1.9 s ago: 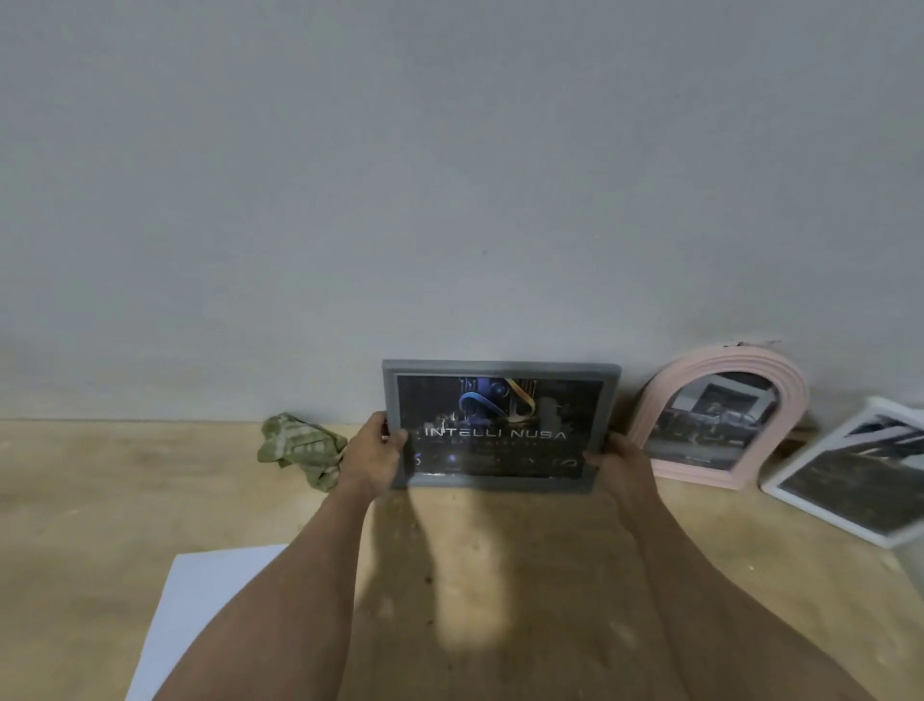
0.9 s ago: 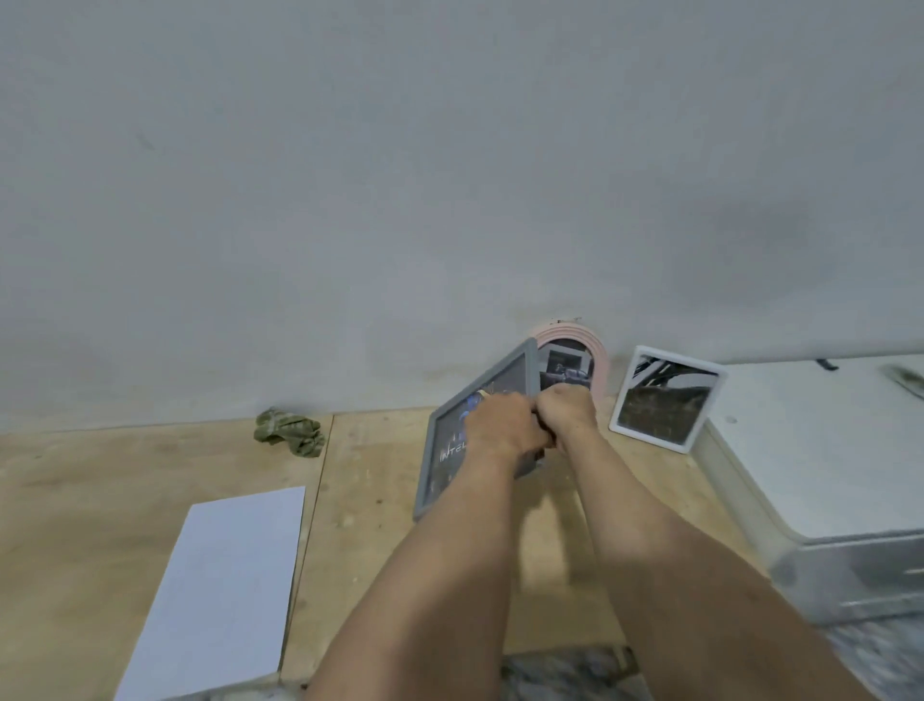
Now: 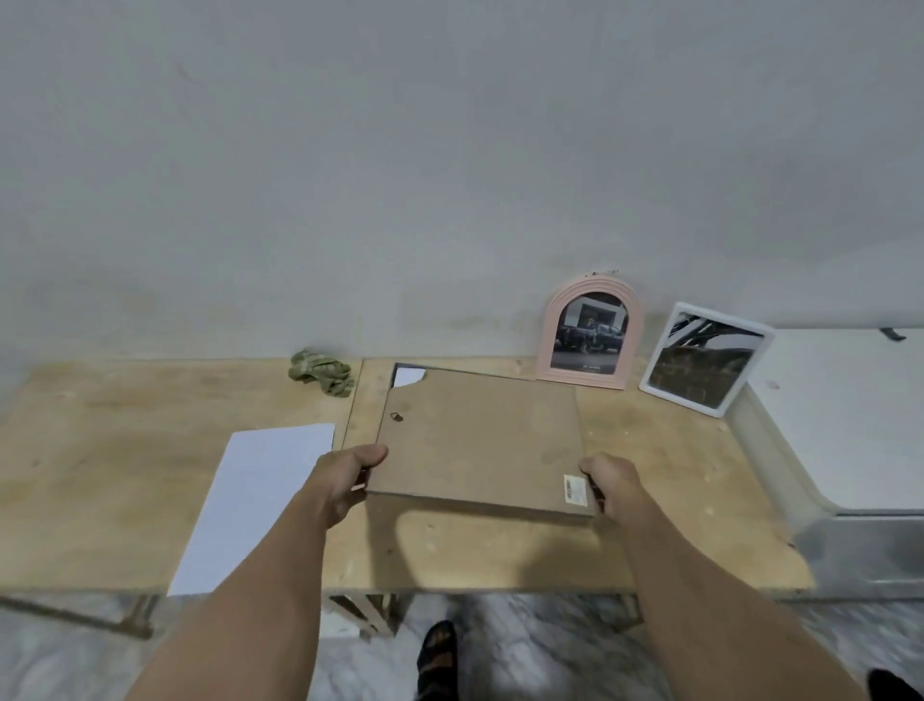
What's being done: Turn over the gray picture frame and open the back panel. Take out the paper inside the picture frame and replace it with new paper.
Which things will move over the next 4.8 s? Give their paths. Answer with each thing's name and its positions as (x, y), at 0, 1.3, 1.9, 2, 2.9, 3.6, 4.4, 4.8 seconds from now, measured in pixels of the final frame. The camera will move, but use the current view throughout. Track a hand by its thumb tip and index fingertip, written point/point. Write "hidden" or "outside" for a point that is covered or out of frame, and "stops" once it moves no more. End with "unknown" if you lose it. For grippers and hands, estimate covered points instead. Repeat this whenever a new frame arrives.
gray picture frame: (482, 441) (465, 514) (470, 510) (467, 508) stops
brown back panel: (482, 441) (465, 515) (471, 506) (468, 503) (477, 491) (662, 494) (673, 508) (673, 508)
paper with dark logo print: (409, 377) hidden hidden hidden (462, 505) stops
left hand: (385, 455)/(387, 457) (424, 461)/(398, 458) (418, 431)/(405, 456) (414, 430)/(402, 454) (410, 430)/(406, 448) (563, 495)/(570, 491) (539, 478)/(542, 483) (405, 497)/(401, 500)
right hand: (583, 472)/(578, 476) (506, 564)/(554, 527) (503, 563)/(552, 515) (505, 558)/(554, 507) (560, 497)/(558, 499) (761, 508)/(756, 508) (662, 475)/(655, 482) (541, 491)/(547, 489)

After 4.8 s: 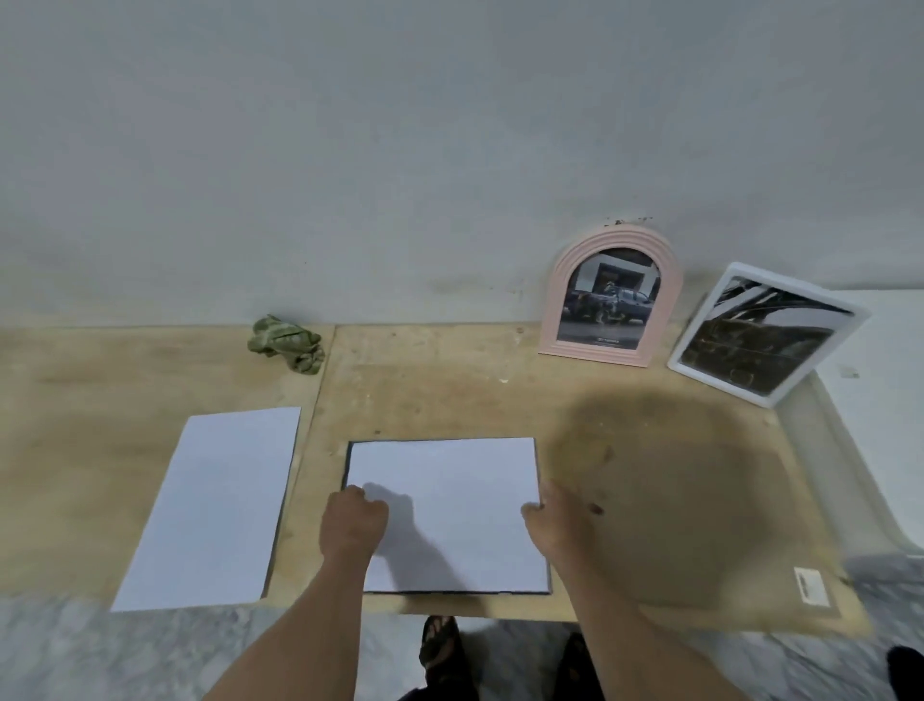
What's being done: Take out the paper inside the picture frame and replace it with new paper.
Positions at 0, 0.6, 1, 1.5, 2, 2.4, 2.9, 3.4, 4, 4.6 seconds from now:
paper with dark logo print: (445, 515) (439, 516) (439, 515) (450, 513) (403, 475) (254, 453) (103, 477) (92, 485) stops
white paper with blue logo: (217, 504) (217, 504) (217, 504) (217, 504) (217, 504) (217, 504) (217, 504) (217, 504) (234, 514) (288, 443)
left hand: (369, 510)/(367, 510) (370, 495)/(361, 508) (365, 496)/(361, 509) (380, 486)/(370, 496) (314, 485)/(322, 488) (155, 530)/(152, 532) (20, 568)/(11, 572) (42, 584)/(46, 605) (154, 601)/(147, 615) (179, 515)/(179, 513)
right hand: (532, 507)/(540, 505) (518, 506)/(533, 497) (508, 514)/(534, 500) (507, 501)/(538, 489) (487, 455)/(488, 463) (316, 398)/(328, 403) (150, 394)/(154, 395) (173, 408)/(181, 404) (254, 421)/(253, 421) (355, 395)/(362, 398)

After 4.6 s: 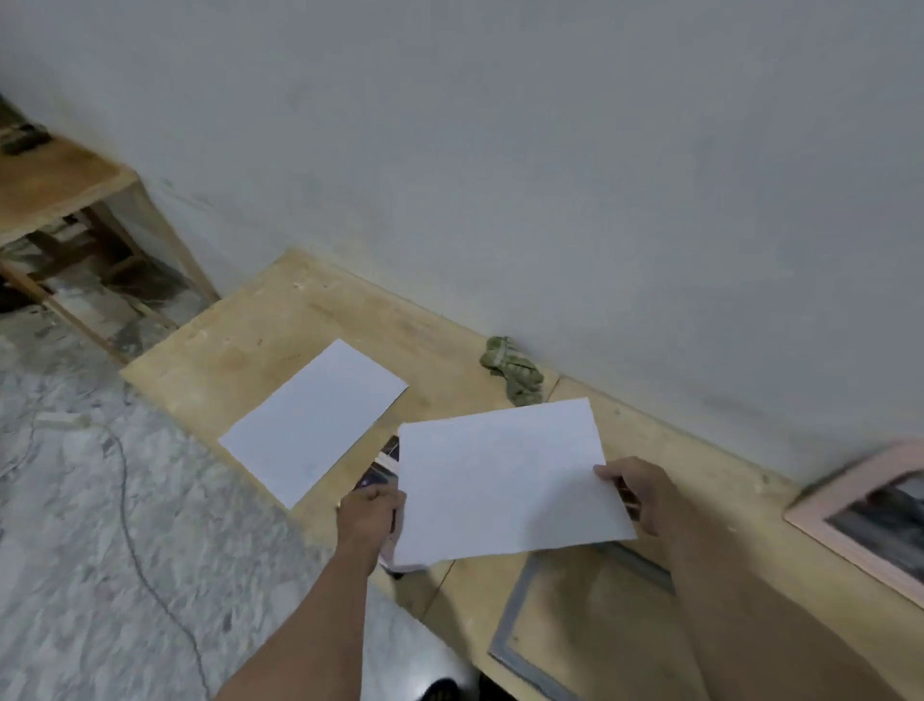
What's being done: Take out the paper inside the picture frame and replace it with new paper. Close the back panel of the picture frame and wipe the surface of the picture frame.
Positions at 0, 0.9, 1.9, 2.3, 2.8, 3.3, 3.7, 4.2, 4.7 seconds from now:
brown back panel: outside outside outside outside outside outside outside outside (639, 662)
white paper with blue logo: (502, 481) (643, 659) (638, 656) (635, 649) (631, 654) stops
left hand: (401, 501)/(405, 501) (539, 573)/(544, 577) (534, 572)/(542, 562) (523, 561)/(536, 549) (532, 562)/(544, 554) (763, 666)/(775, 688) outside (696, 623)/(711, 633) (524, 598)/(525, 602)
right hand: (596, 477)/(601, 483) outside outside outside/(762, 695) outside outside outside outside outside

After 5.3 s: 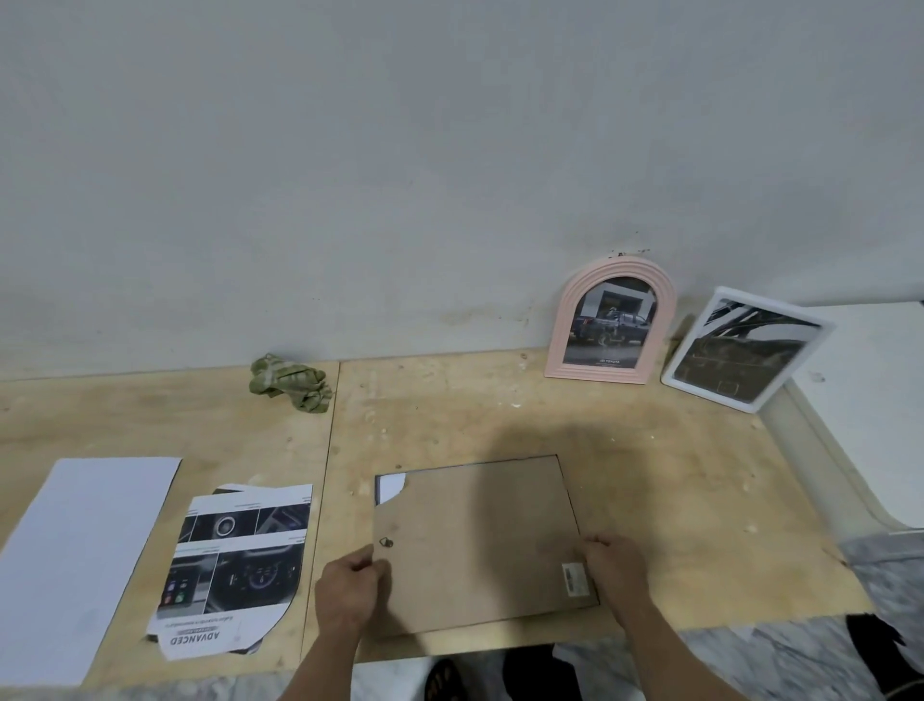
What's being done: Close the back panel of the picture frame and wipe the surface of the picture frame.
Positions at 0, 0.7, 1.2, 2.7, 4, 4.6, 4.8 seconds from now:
gray picture frame: (476, 545) (476, 537) (474, 530) (474, 532) (467, 517) stops
brown back panel: (476, 545) (475, 537) (474, 533) (475, 534) (466, 517) stops
white paper with blue logo: (390, 487) (387, 490) (387, 487) (387, 484) (384, 465) stops
left hand: (382, 566)/(373, 551) (375, 568)/(383, 569) (387, 587)/(391, 575) (440, 602)/(386, 588) (450, 565)/(424, 524) (397, 542)/(369, 530) (373, 533)/(370, 534)
right hand: (580, 549)/(575, 561) (566, 534)/(566, 528) (559, 561)/(558, 541) (501, 591)/(583, 516) (474, 571)/(515, 508) (518, 520)/(552, 481) (540, 518)/(569, 501)

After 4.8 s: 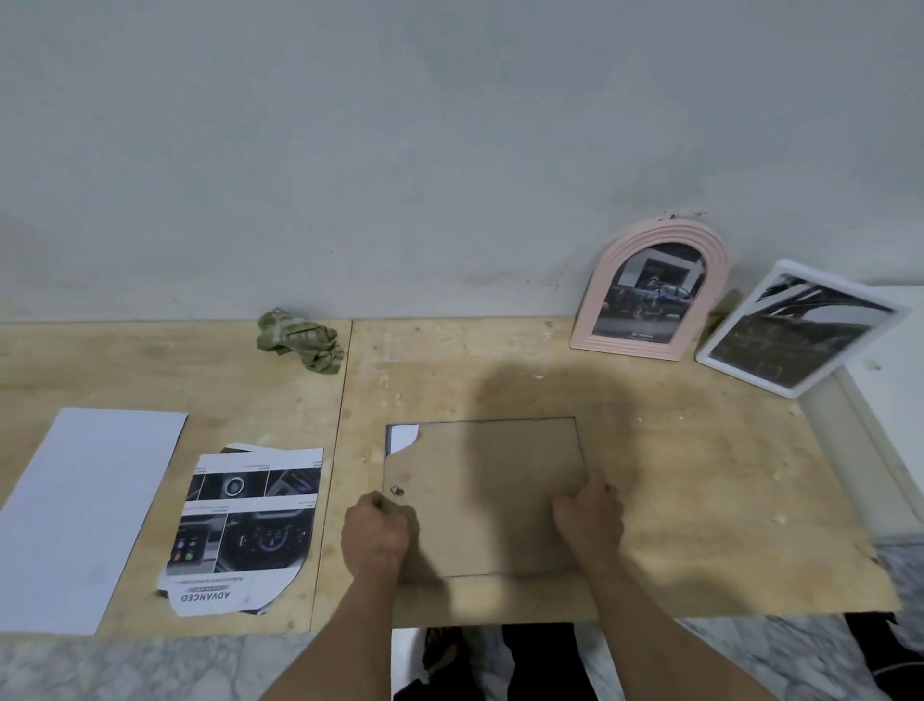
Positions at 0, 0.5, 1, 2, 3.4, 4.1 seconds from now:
gray picture frame: (487, 496) (491, 391) (365, 412) (220, 451) (123, 495) (116, 450)
brown back panel: (487, 496) (491, 391) hidden hidden hidden hidden
white paper with blue logo: (403, 437) (389, 432) (367, 425) (220, 451) (123, 495) (116, 450)
green striped cloth: (300, 340) (300, 340) (300, 340) (300, 340) (253, 450) (8, 446)
left hand: (387, 503)/(384, 502) (451, 361)/(441, 374) (331, 350)/(321, 362) (88, 522)/(108, 523) outside outside
right hand: (562, 498)/(592, 481) (552, 353)/(559, 361) (324, 333)/(343, 325) (317, 385)/(324, 403) (219, 516)/(194, 496) outside

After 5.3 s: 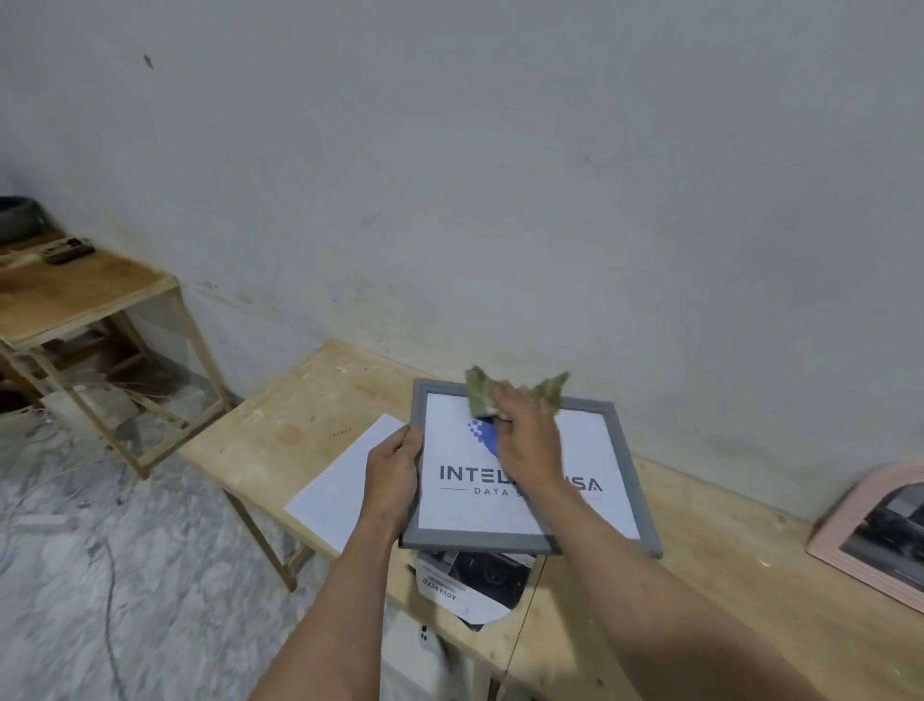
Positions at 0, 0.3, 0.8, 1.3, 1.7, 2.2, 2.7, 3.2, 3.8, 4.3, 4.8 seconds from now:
gray picture frame: (523, 467) (498, 449) (491, 464) (467, 462) (496, 457) (507, 460) (499, 461) (516, 465) (489, 459) (517, 465) (494, 469)
white paper with blue logo: (523, 467) (498, 449) (491, 464) (467, 462) (496, 457) (507, 460) (499, 461) (516, 465) (489, 459) (517, 465) (494, 469)
green striped cloth: (513, 395) (425, 432) (467, 385) (470, 474) (487, 449) (455, 453) (568, 526) (521, 424) (459, 448) (511, 436) (468, 465)
left hand: (418, 429)/(435, 447) (396, 437)/(409, 439) (386, 429)/(405, 433) (361, 440)/(376, 443) (380, 440)/(401, 441) (395, 435)/(415, 445) (404, 431)/(416, 441) (408, 440)/(425, 453) (389, 425)/(396, 451) (407, 424)/(422, 435) (397, 435)/(412, 446)
right hand: (507, 423)/(489, 382) (433, 464)/(407, 432) (512, 385)/(471, 353) (507, 446)/(483, 424) (461, 430)/(501, 377) (458, 431)/(443, 401) (575, 510)/(566, 467) (551, 396)/(535, 372) (468, 377)/(455, 396) (506, 370)/(527, 393) (463, 430)/(472, 392)

